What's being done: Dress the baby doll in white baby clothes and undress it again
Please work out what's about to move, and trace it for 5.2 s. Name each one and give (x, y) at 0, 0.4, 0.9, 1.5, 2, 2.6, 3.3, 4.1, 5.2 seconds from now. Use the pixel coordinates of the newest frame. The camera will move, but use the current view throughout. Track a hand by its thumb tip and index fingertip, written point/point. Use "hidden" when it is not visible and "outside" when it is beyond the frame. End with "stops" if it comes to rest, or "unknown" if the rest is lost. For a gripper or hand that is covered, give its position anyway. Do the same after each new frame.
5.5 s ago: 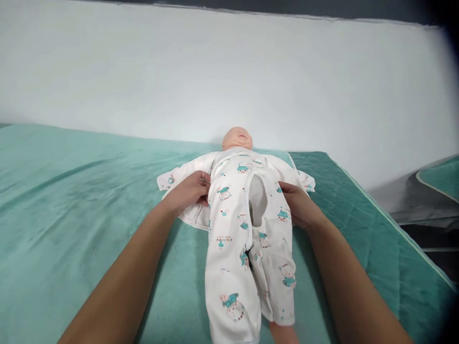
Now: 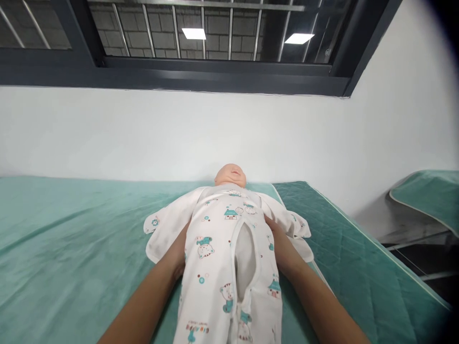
white printed baby pants: (231, 277) (230, 277) (229, 275) (228, 289) (225, 270) (225, 270) (229, 272) (228, 299) (225, 334)
white printed baby jacket: (195, 201) (195, 201) (195, 201) (195, 201) (195, 201) (195, 201) (195, 201) (195, 201) (166, 259)
right hand: (247, 228)/(243, 213) (250, 227)/(243, 214) (256, 219)/(250, 212) (256, 205)/(253, 205) (244, 205)/(247, 209) (243, 201)/(247, 205) (246, 196)/(247, 199) (268, 246)/(262, 231) (271, 316)/(263, 320)

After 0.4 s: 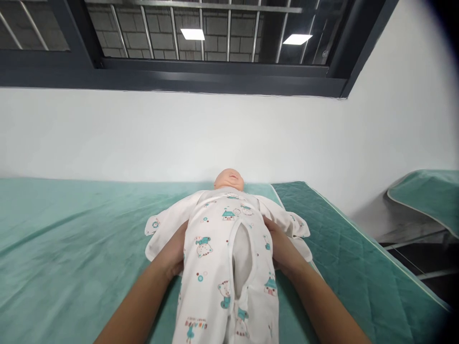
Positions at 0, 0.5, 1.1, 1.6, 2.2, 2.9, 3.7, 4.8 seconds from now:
white printed baby pants: (229, 277) (228, 275) (227, 289) (224, 270) (224, 270) (228, 272) (227, 299) (224, 333)
white printed baby jacket: (194, 204) (194, 204) (194, 204) (194, 204) (194, 204) (194, 204) (194, 204) (165, 260)
left hand: (208, 223)/(213, 221) (198, 213)/(201, 208) (211, 195)/(211, 195) (212, 204)/(210, 208) (215, 195)/(213, 198) (210, 193)/(208, 193) (195, 223)/(202, 217) (212, 288)/(223, 247)
right hand: (249, 227)/(242, 214) (255, 219)/(249, 212) (255, 206)/(252, 205) (243, 206)/(246, 210) (242, 202)/(246, 206) (245, 197)/(246, 200) (267, 246)/(261, 231) (270, 315)/(262, 320)

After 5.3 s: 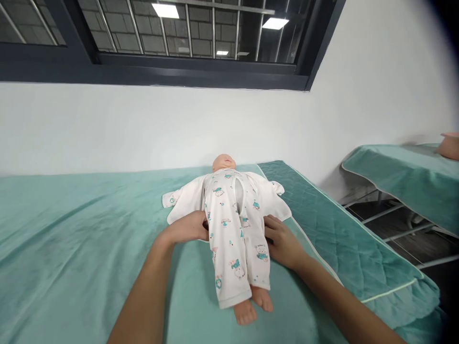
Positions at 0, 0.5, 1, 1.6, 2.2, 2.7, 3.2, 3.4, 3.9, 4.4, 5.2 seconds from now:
white printed baby jacket: (196, 196) (197, 203) (196, 203) (199, 200) (212, 192) (230, 188) (230, 199) stops
left hand: (212, 237)/(215, 238) (185, 199)/(183, 200) (189, 193)/(185, 202) (190, 190)/(189, 196) (200, 192)/(198, 198) (238, 192)/(236, 199) (224, 168)/(225, 170) (223, 168)/(225, 169) (223, 169)/(225, 167) (225, 169)/(225, 168) (224, 172)/(223, 166)
right hand: (259, 235)/(254, 240) (275, 205)/(276, 200) (278, 197)/(283, 201) (251, 184)/(248, 185) (228, 173)/(233, 178) (232, 172)/(233, 176) (232, 169)/(230, 173) (231, 169)/(230, 172) (229, 169)/(226, 171) (227, 174)/(225, 174) (226, 173)/(225, 177)

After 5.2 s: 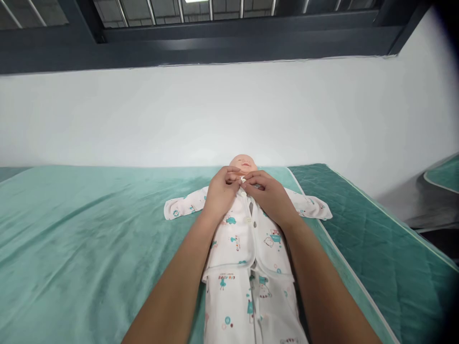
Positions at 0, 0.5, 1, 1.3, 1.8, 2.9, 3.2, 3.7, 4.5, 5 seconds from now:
left hand: (242, 182)/(241, 172) (246, 182)/(241, 174) (247, 182)/(237, 173) (246, 183)/(238, 173) (245, 184)/(236, 174) (242, 184)/(235, 176) (243, 184)/(236, 176) (244, 186)/(239, 176) (248, 181)/(245, 184) (247, 182)/(246, 185)
right hand: (244, 184)/(242, 189) (244, 183)/(243, 191) (248, 180)/(247, 188) (253, 176)/(248, 182) (255, 174)/(250, 183) (256, 175)/(251, 183) (256, 175)/(251, 184) (256, 176)/(251, 184) (254, 179)/(253, 188) (254, 180)/(253, 189)

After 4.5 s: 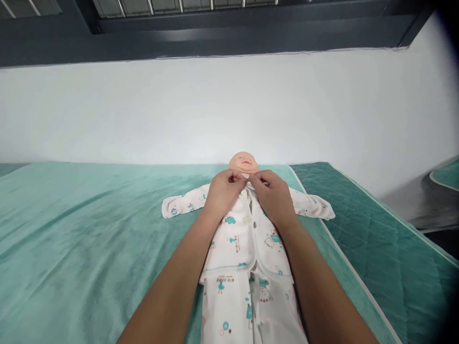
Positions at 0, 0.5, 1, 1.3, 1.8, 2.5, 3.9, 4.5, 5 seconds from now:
left hand: (248, 179)/(245, 182) (247, 180)/(246, 183) (243, 175)/(242, 181) (244, 175)/(242, 180) (245, 178)/(245, 174) (246, 176)/(248, 175) (243, 188)/(245, 195) (252, 199)/(251, 203) (255, 191)/(253, 194)
right hand: (254, 177)/(253, 187) (255, 178)/(253, 187) (251, 179)/(248, 187) (250, 178)/(245, 185) (250, 179)/(242, 177) (252, 178)/(245, 178) (251, 193)/(260, 198) (262, 199)/(271, 208) (255, 189)/(268, 203)

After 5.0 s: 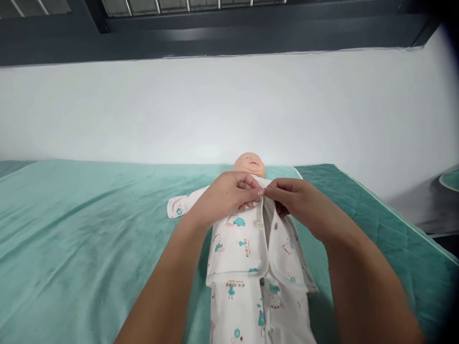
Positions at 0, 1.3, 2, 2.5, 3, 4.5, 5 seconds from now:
left hand: (266, 193)/(263, 196) (263, 193)/(259, 190) (265, 194)/(257, 193) (268, 193)/(258, 193) (264, 198)/(259, 193) (256, 196)/(260, 192) (253, 186)/(259, 183)
right hand: (264, 191)/(277, 205) (262, 183)/(264, 203) (260, 189)/(262, 197) (260, 191)/(262, 195) (261, 190)/(263, 194) (261, 193)/(262, 195) (262, 187)/(264, 189)

